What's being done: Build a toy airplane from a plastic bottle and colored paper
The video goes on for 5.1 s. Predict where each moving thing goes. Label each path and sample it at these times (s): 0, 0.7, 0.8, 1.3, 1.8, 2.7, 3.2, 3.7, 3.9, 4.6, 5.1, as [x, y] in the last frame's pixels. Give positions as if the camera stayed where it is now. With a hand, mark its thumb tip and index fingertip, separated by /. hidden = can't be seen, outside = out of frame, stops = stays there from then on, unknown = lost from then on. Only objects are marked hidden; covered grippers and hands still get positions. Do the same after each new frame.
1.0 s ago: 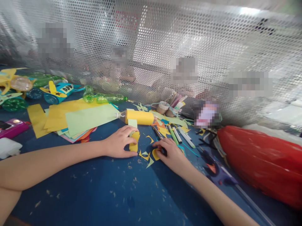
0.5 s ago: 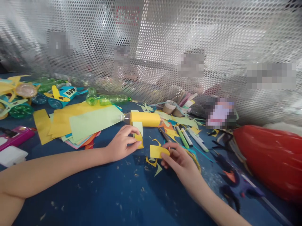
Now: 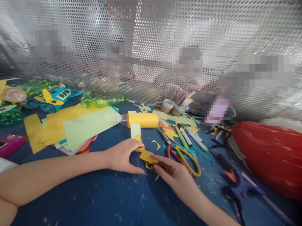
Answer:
short yellow paper piece: [149, 157] [147, 157] [147, 158] [160, 146] [152, 140] [149, 130] [153, 134] stops
scissors with red and yellow handles: [173, 148] [173, 148] [173, 148] [173, 148] [173, 148] [174, 155] [172, 160] stops
left hand: [141, 166]/[145, 150] [139, 145]/[136, 148] [139, 145]/[137, 148] [146, 152]/[147, 143] [153, 135]/[151, 140] [152, 131]/[153, 129] [156, 136]/[156, 136] stops
right hand: [154, 166]/[149, 156] [156, 166]/[147, 158] [155, 167]/[147, 157] [168, 162]/[162, 151] [175, 150]/[182, 150] [176, 168]/[165, 159] [183, 185]/[164, 171] [181, 183]/[164, 170] [180, 183]/[164, 171] [176, 181]/[171, 177] [177, 180]/[172, 175]

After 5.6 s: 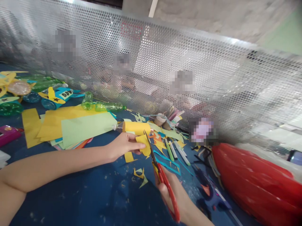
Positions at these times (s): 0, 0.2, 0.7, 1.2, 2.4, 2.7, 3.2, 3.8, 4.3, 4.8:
short yellow paper piece: [144, 145] [143, 145] [146, 148] [149, 161] [144, 142] stops
scissors with red and yellow handles: [156, 166] [156, 166] [169, 160] [178, 164] [157, 172] stops
left hand: [147, 146]/[147, 146] [146, 146]/[147, 146] [146, 147]/[147, 149] [151, 164]/[148, 162] [149, 144]/[148, 143] [149, 143]/[148, 143] [148, 144]/[148, 143] [148, 144]/[148, 143] [148, 144]/[148, 143] [147, 141]/[148, 145]
right hand: [160, 184]/[157, 182] [158, 183]/[158, 183] [160, 167]/[158, 172] [157, 166]/[164, 169] [157, 184]/[153, 186] [157, 184]/[153, 186] [156, 181]/[156, 187] [156, 182]/[158, 187] [157, 181]/[159, 188] [161, 185]/[155, 189]

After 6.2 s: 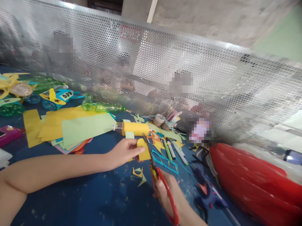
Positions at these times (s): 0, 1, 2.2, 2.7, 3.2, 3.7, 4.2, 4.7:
short yellow paper piece: [143, 149] [149, 164] [134, 163] [133, 154] [132, 149] [136, 157] [134, 153] [135, 154]
long rounded yellow paper strip: hidden hidden [144, 172] [149, 156] [151, 152] [148, 164] stops
scissors with red and yellow handles: [155, 169] [159, 154] stops
dark blue hot glue gun: [210, 195] [210, 195] [210, 195] [210, 195] [210, 195] [210, 195] [212, 188] [212, 191]
left hand: [147, 149]/[146, 154] [148, 170]/[153, 159] [136, 166]/[140, 162] [135, 155]/[138, 148] [133, 151]/[136, 143] [136, 159]/[140, 152] [135, 154]/[139, 148] [135, 157]/[138, 149]
right hand: [153, 177]/[155, 186] [150, 169]/[150, 165] [143, 171]/[141, 171] [148, 168]/[146, 157] [153, 162]/[149, 151] [155, 162]/[150, 157] [208, 194]/[219, 209] [208, 196]/[217, 214]

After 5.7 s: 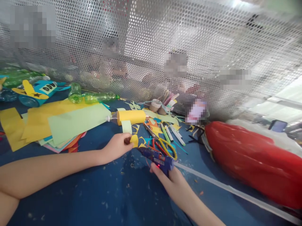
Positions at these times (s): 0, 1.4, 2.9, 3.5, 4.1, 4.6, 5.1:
dark blue hot glue gun: [159, 160] [150, 158] [152, 157] [163, 155] [186, 163] [205, 170] [208, 171]
right hand: [153, 164]/[149, 163] [144, 161]/[144, 168] [145, 160]/[145, 165] [156, 157]/[155, 169] unknown

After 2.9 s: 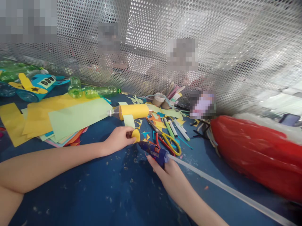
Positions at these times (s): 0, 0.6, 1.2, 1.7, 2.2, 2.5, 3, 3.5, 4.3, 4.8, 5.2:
long rounded yellow paper strip: [149, 146] [149, 146] [149, 146] [149, 146] [150, 148] [149, 152] [144, 154] stops
dark blue hot glue gun: [156, 153] [168, 151] [193, 159] [213, 166] [216, 167] stops
left hand: [135, 138]/[131, 140] [134, 138]/[131, 140] [134, 138]/[131, 140] [135, 137]/[130, 139] [134, 138]/[129, 140] [135, 138]/[128, 141] [136, 142]/[130, 144] [136, 142]/[131, 144] [137, 143]/[133, 145] [139, 145]/[134, 144] [139, 145]/[134, 144]
right hand: [149, 156]/[148, 161] [160, 153]/[159, 165] unknown

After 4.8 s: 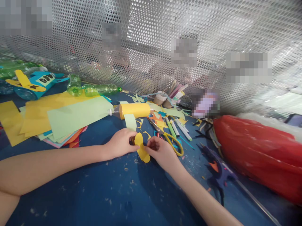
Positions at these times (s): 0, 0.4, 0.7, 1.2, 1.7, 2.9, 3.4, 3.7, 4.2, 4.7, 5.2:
short yellow paper piece: [139, 140] [139, 140] [141, 141] [141, 145] [142, 150] [143, 148] [143, 150] [143, 151] [143, 150] [146, 141] [149, 139]
long rounded yellow paper strip: [143, 154] [144, 155] [143, 155] [141, 154] [142, 151] [141, 151] [142, 151] [142, 151] [141, 151] [141, 149] [143, 145]
left hand: [140, 145]/[135, 144] [140, 145]/[135, 144] [139, 146]/[140, 143] [137, 146]/[142, 144] [138, 146]/[139, 147] [138, 145]/[138, 147] [137, 146]/[140, 147] [138, 146]/[139, 148] [137, 147]/[139, 148] [138, 139]/[140, 140] [140, 142]/[143, 139]
right hand: [145, 147]/[148, 147] [147, 148]/[140, 148] [146, 150]/[139, 149] [146, 147]/[143, 147] [149, 151]/[144, 149] [149, 149]/[143, 149] [148, 150]/[141, 149] [148, 150]/[141, 149] [150, 149]/[144, 150] [147, 145]/[146, 147] [149, 142]/[149, 144]

